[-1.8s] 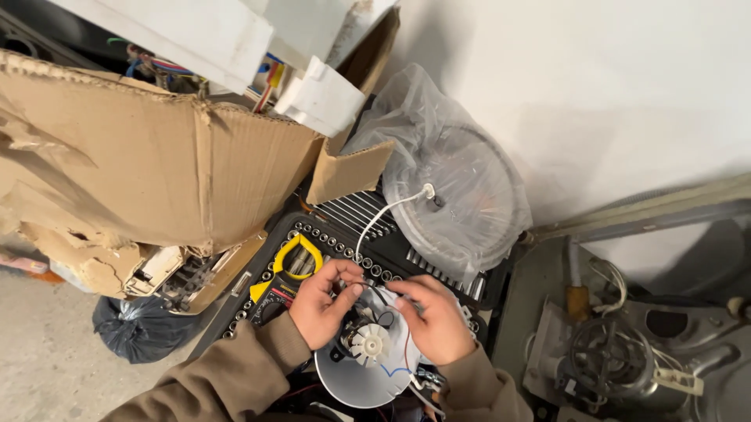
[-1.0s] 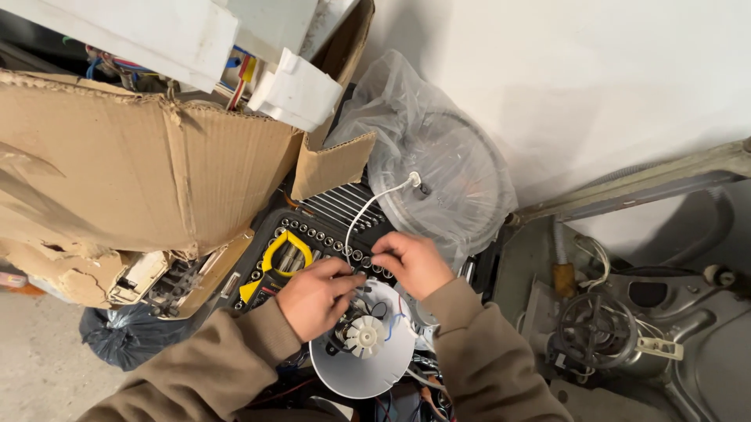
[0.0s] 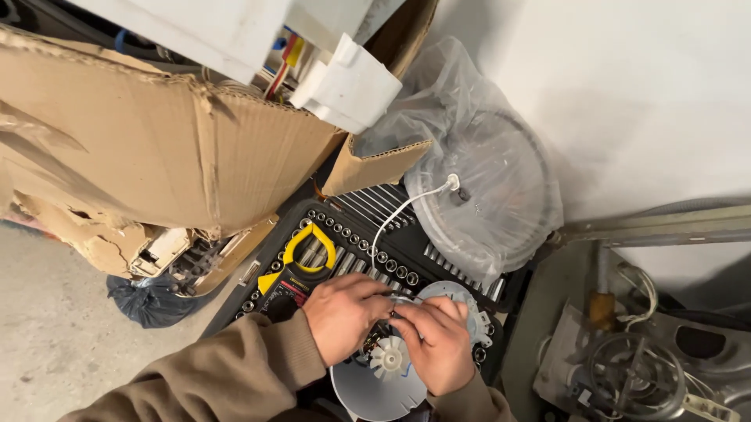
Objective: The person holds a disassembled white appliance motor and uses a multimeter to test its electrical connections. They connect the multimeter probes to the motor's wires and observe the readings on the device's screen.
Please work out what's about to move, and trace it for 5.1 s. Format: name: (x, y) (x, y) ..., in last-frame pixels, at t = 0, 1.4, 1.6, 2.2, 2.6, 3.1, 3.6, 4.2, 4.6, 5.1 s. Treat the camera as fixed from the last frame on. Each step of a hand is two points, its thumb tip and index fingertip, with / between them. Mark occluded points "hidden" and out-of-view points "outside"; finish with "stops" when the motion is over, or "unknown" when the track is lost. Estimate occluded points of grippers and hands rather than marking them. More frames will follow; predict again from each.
white motor housing with fan and wires: (383, 363) (398, 324) (396, 324) (397, 323) (398, 326) stops
left hand: (374, 320)/(387, 309) (388, 313)/(391, 303) (388, 309)/(393, 301) (392, 306)/(393, 296) (389, 318)/(392, 306) (386, 321)/(388, 311) (390, 311)/(392, 300) (393, 309)/(393, 301) (385, 312)/(394, 301) (383, 317)/(399, 302)
right hand: (393, 321)/(398, 307) (402, 318)/(411, 318) (401, 318)/(410, 318) (399, 316)/(400, 310) (402, 314)/(407, 312) (402, 320)/(409, 310) (403, 321)/(413, 313) (403, 321)/(413, 315) (405, 322)/(414, 316) (402, 326)/(406, 314)

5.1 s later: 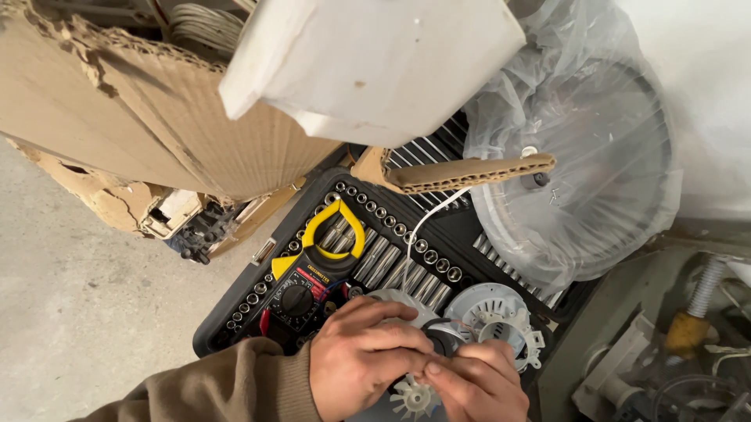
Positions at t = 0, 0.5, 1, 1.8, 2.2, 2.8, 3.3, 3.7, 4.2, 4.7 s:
white motor housing with fan and wires: (413, 384) (416, 388) (417, 390) (417, 394) (419, 389) (421, 387) (425, 374) (426, 386) (419, 395) (420, 394)
left hand: (401, 370)/(424, 360) (418, 368)/(421, 363) (419, 369)/(422, 358) (415, 371)/(429, 365) (425, 370)/(427, 362) (427, 363)/(426, 352) (428, 347)/(427, 335) (428, 348)/(431, 337) (423, 352)/(427, 344) (421, 352)/(426, 344)
right hand: (426, 372)/(432, 364) (430, 371)/(442, 368) (430, 370)/(443, 365) (425, 371)/(438, 363) (431, 371)/(443, 363) (433, 368)/(446, 354) (434, 354)/(447, 339) (437, 360)/(447, 336) (432, 361)/(444, 348) (433, 364)/(445, 342)

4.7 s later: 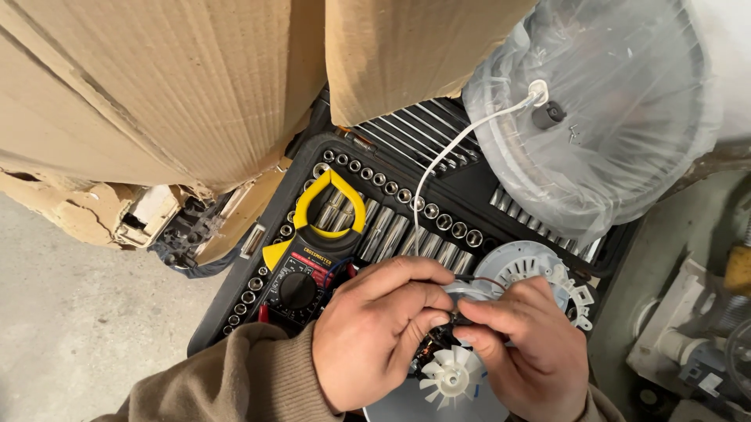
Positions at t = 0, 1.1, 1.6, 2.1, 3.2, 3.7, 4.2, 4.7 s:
white motor housing with fan and wires: (444, 370) (437, 374) (427, 374) (435, 381) (418, 400) (408, 397) (407, 389) (408, 400)
left hand: (438, 317)/(444, 307) (430, 338)/(437, 315) (422, 339)/(435, 317) (408, 334)/(423, 320) (424, 336)/(417, 325) (408, 317)/(410, 310) (406, 319)/(403, 310) (406, 331)/(408, 304)
right hand: (456, 333)/(468, 304) (445, 347)/(455, 325) (447, 342)/(450, 327) (443, 341)/(462, 323) (437, 346)/(445, 333) (427, 340)/(436, 331) (425, 337)/(435, 327) (426, 334)/(439, 334)

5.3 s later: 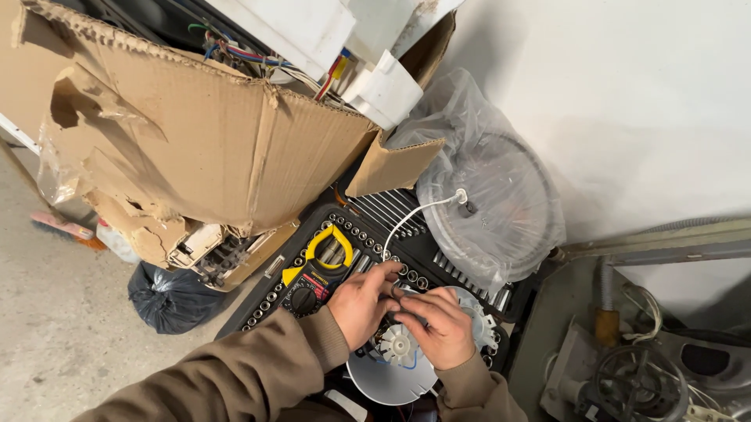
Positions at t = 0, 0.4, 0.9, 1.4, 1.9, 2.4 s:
white motor housing with fan and wires: (393, 347) (393, 347) (391, 345) (397, 350) (422, 358) (446, 366)
left hand: (394, 303)/(396, 268) (391, 301)/(396, 282) (386, 303)/(389, 297) (401, 305)/(406, 294) (420, 315)/(424, 303) (441, 332)/(451, 319)
right hand: (398, 317)/(404, 300) (401, 312)/(407, 301) (403, 312)/(409, 301) (412, 306)/(421, 287) outside outside

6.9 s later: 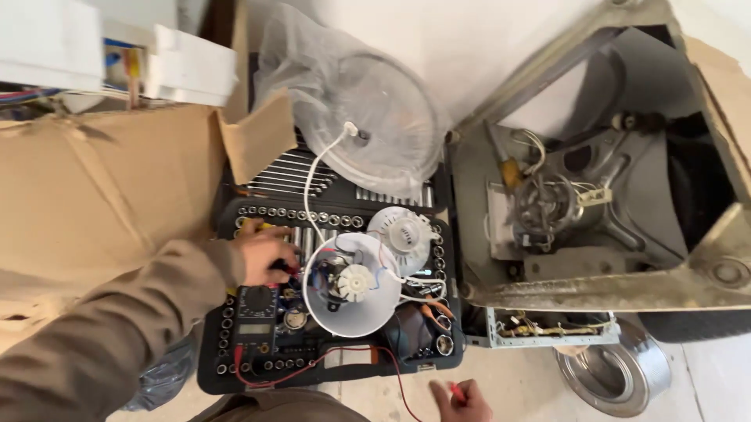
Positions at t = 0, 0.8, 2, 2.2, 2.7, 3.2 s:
white motor housing with fan and wires: (351, 285) (351, 285) (314, 292) (316, 289) (319, 255) (322, 264)
red multimeter probe: (458, 395) (424, 389) (374, 303) (383, 295) (366, 304) (401, 357)
left hand: (278, 284)/(292, 271) (297, 323)/(297, 311) (300, 351)/(276, 317) (293, 335)/(280, 321) (295, 303)/(277, 285) (305, 308)/(290, 293)
right hand: (436, 379)/(456, 397) (412, 365)/(409, 366) (358, 303)/(355, 291) (362, 301)/(359, 291) (356, 318)/(351, 301) (391, 365)/(390, 360)

